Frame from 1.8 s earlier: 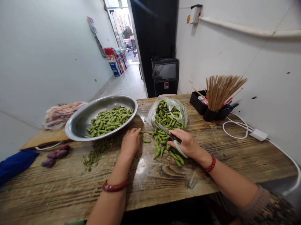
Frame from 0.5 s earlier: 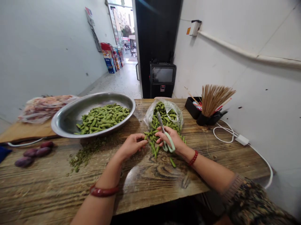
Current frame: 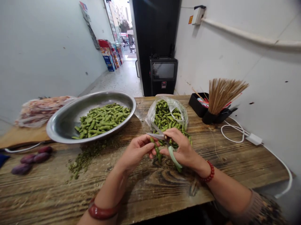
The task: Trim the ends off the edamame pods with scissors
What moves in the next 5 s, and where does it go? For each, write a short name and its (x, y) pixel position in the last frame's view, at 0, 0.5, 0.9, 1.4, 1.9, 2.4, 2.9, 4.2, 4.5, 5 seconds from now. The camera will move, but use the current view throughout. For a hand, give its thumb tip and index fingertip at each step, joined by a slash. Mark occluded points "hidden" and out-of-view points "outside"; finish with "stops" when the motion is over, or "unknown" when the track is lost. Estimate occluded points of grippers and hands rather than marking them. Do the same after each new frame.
small handful of edamame pods: (153, 143) (148, 137) (150, 139) (151, 139) (151, 141) (150, 140) (149, 136) (148, 142) (147, 138) (148, 139)
left hand: (157, 145)/(158, 144) (152, 141)/(152, 140) (153, 142)/(154, 140) (152, 141)/(154, 140) (154, 144)/(156, 144) (154, 144)/(155, 143) (148, 138)/(147, 135) (153, 144)/(154, 144) (149, 139)/(150, 138) (148, 146)/(151, 143)
right hand: (161, 153)/(161, 136) (159, 156)/(157, 138) (159, 160)/(157, 138) (159, 160)/(157, 139) (159, 161)/(156, 140) (160, 156)/(157, 139) (162, 149)/(162, 131) (160, 155)/(157, 139) (162, 150)/(159, 135) (162, 149)/(160, 136)

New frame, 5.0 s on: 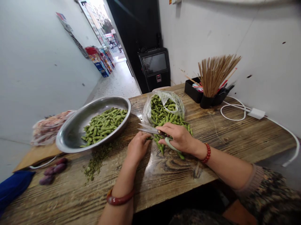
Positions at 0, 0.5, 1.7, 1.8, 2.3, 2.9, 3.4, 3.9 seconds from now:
left hand: (150, 141)/(152, 138) (149, 135)/(149, 133) (152, 136)/(153, 138) (151, 135)/(153, 139) (153, 136)/(152, 144) (144, 133)/(144, 132) (149, 135)/(147, 135) (145, 134)/(143, 133)

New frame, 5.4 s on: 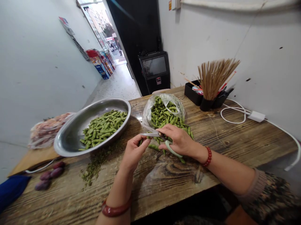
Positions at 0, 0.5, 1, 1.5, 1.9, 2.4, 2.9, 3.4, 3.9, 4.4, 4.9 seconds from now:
small handful of edamame pods: (143, 139) (143, 142) (143, 141) (143, 138) (146, 138) (147, 145) (148, 146) (150, 146) (149, 145) (148, 146) hidden
left hand: (150, 140)/(151, 140) (152, 141)/(153, 140) (151, 141)/(151, 140) (146, 137)/(143, 136) (147, 137)/(145, 137) (151, 137)/(150, 137) (151, 137)/(151, 136) (153, 137)/(152, 138) stops

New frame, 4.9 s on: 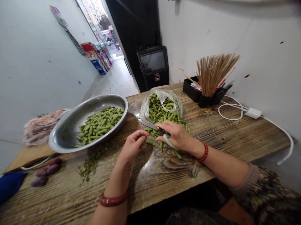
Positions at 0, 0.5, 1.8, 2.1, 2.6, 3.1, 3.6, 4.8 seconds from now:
small handful of edamame pods: hidden hidden (138, 139) (138, 133) (135, 136) (133, 137) (134, 137) hidden
left hand: (148, 136)/(149, 136) (151, 141)/(150, 141) (149, 137)/(148, 137) (139, 131)/(137, 132) (144, 134)/(143, 130) (144, 136)/(143, 133) (144, 136)/(144, 133) (163, 145)/(162, 145)
right hand: (158, 140)/(155, 127) (158, 139)/(155, 127) (157, 144)/(153, 131) (157, 143)/(153, 127) (157, 145)/(152, 130) (157, 147)/(152, 131) (157, 146)/(152, 131) (158, 139)/(155, 126)

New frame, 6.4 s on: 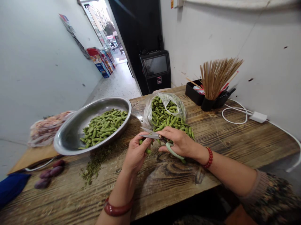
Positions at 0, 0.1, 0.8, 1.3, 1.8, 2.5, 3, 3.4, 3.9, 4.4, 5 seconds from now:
scissors with pale green handles: (162, 139) (162, 139) (164, 134) (164, 134) (164, 137) (168, 128) (172, 123) (177, 117) (174, 119) (171, 124) (167, 131)
small handful of edamame pods: (145, 146) (145, 146) (140, 142) (141, 144) (147, 147) (138, 141) hidden hidden hidden hidden hidden
left hand: (152, 138)/(151, 136) (152, 138)/(151, 137) (146, 134)/(142, 134) (146, 136)/(142, 134) (153, 138)/(150, 137) (139, 130)/(137, 136) (114, 113)/(111, 109) (170, 133)/(171, 124) (163, 142)/(167, 136) (148, 135)/(148, 131) (148, 136)/(149, 134)
right hand: (161, 151)/(155, 135) (161, 150)/(155, 135) (160, 147)/(158, 129) (160, 148)/(157, 129) (160, 148)/(157, 132) (163, 137)/(162, 124) (165, 130)/(166, 118) (169, 122)/(170, 112) (167, 125)/(167, 115) (164, 132)/(164, 120) (162, 140)/(161, 128)

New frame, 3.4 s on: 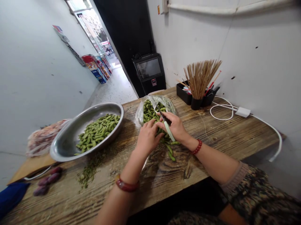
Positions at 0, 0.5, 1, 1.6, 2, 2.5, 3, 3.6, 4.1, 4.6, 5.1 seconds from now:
scissors with pale green handles: (163, 119) (161, 121) (158, 126) (156, 133) (154, 135) (153, 138) (153, 141) (153, 140) (153, 141) (154, 134) (153, 138)
left hand: (161, 134)/(161, 125) (154, 143)/(158, 137) (139, 137)/(139, 134) (138, 138)/(139, 136) (138, 139)/(138, 135) (134, 138)/(131, 137) (139, 139)/(137, 137) (142, 141)/(142, 140) (141, 140)/(141, 140) (137, 138)/(136, 137) (136, 138)/(135, 136)
right hand: (156, 123)/(157, 114) (154, 127)/(155, 117) (152, 133)/(152, 122) (151, 141)/(150, 129) (151, 144)/(149, 132) (152, 150)/(147, 134) (152, 152)/(147, 137) (152, 153)/(146, 138) (152, 151)/(146, 140) (151, 145)/(149, 132) (152, 148)/(147, 134)

